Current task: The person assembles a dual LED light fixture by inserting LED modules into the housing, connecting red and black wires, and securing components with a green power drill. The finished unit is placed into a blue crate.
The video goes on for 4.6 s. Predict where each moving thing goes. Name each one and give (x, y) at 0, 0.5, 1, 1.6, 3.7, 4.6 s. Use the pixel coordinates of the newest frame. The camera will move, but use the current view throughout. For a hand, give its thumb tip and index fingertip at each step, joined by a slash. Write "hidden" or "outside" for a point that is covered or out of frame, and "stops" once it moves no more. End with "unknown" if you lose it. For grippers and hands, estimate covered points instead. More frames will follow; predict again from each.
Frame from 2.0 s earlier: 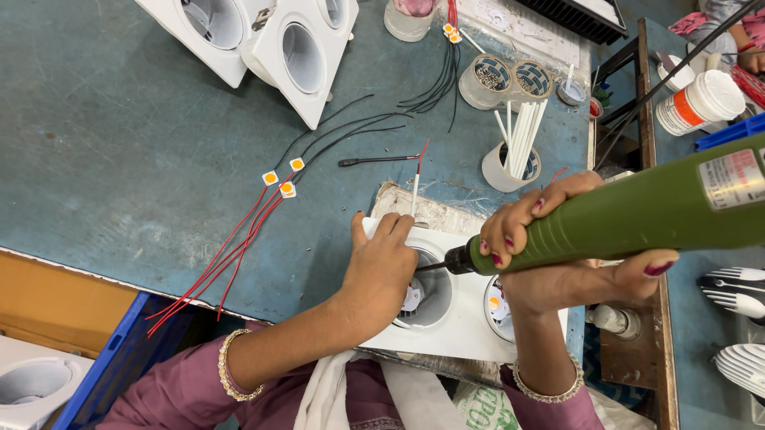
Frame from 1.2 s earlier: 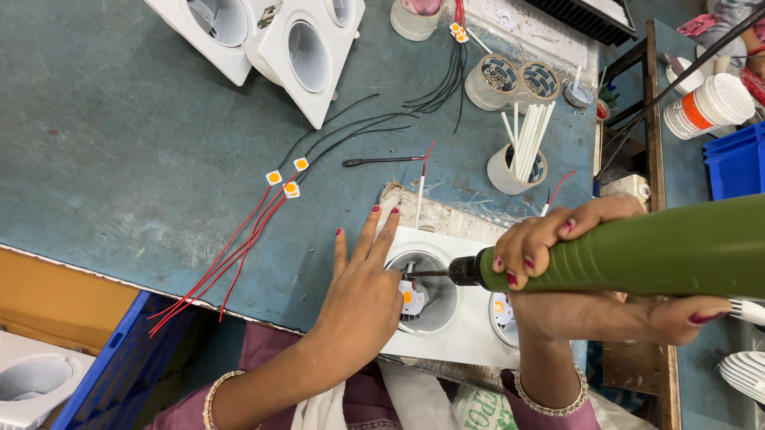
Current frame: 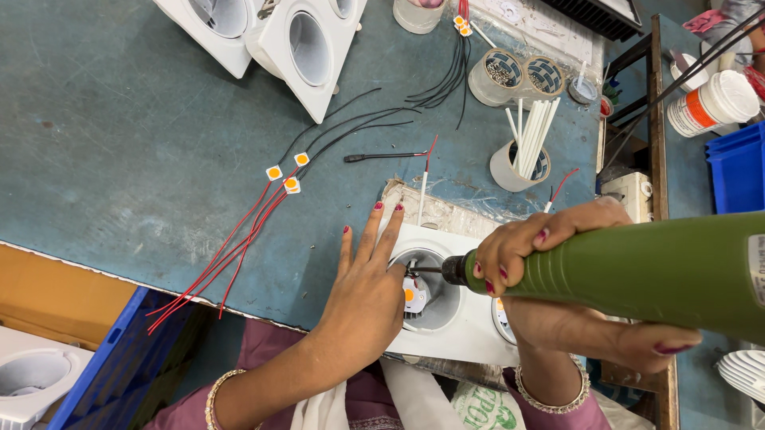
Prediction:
green power drill: (628, 269) (617, 251) (619, 258) (615, 219) (666, 230) (648, 246)
white dual LED light fixture: (466, 299) (465, 299) (467, 299) (466, 296) (493, 299) (463, 308)
right hand: (699, 368)/(556, 243) (668, 346)/(534, 229) (648, 360)/(523, 231) (628, 305)/(503, 214) (687, 304)/(539, 225) (699, 324)/(551, 231)

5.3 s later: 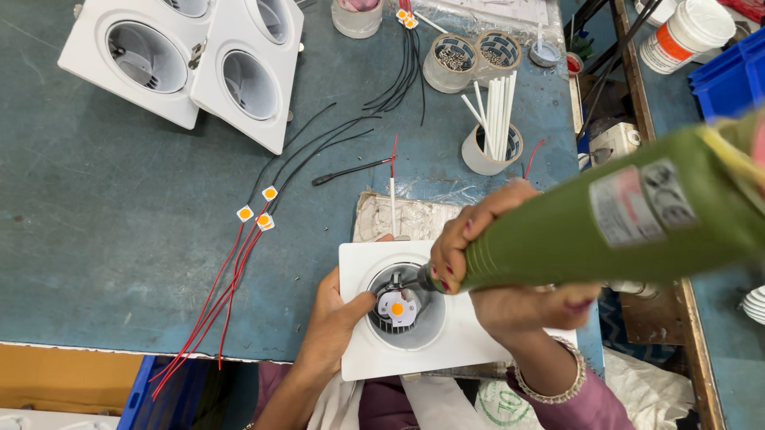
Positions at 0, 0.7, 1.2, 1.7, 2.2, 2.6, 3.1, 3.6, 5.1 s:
green power drill: (592, 221) (589, 184) (596, 185) (577, 179) (619, 173) (626, 184) (615, 178) (605, 227) (601, 181)
white dual LED light fixture: (457, 306) (460, 294) (461, 291) (461, 294) (463, 287) (462, 286) (466, 292) (473, 304) (461, 286)
left hand: (375, 300)/(389, 246) (380, 279)/(389, 243) (387, 277)/(395, 254) (388, 287)/(397, 239) (389, 277)/(398, 249) (389, 278)/(397, 251) (394, 287)/(404, 244) (398, 302)/(409, 246) (394, 296)/(392, 248)
right hand: (611, 307)/(483, 229) (619, 284)/(493, 209) (608, 287)/(487, 207) (573, 283)/(458, 211) (653, 266)/(521, 184) (704, 262)/(551, 198) (694, 245)/(534, 207) (693, 280)/(520, 231) (652, 270)/(505, 204)

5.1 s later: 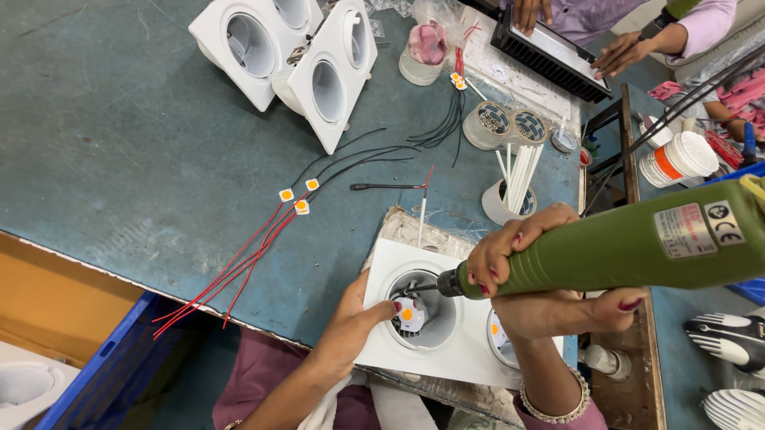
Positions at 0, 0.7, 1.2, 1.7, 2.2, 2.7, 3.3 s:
green power drill: (604, 248) (601, 241) (757, 280) outside outside stops
white dual LED light fixture: (459, 317) (461, 320) (457, 328) (435, 329) (420, 329) (427, 342) (425, 340)
left hand: (397, 309)/(403, 266) (400, 316)/(409, 269) (388, 311)/(390, 287) (361, 315)/(357, 296) (337, 316)/(330, 296) (333, 321)/(335, 283) (326, 316)/(331, 286)
right hand: (649, 308)/(527, 242) (636, 295)/(523, 241) outside/(706, 308) outside (515, 354)/(511, 339) (528, 381)/(536, 358) (545, 385)/(554, 364)

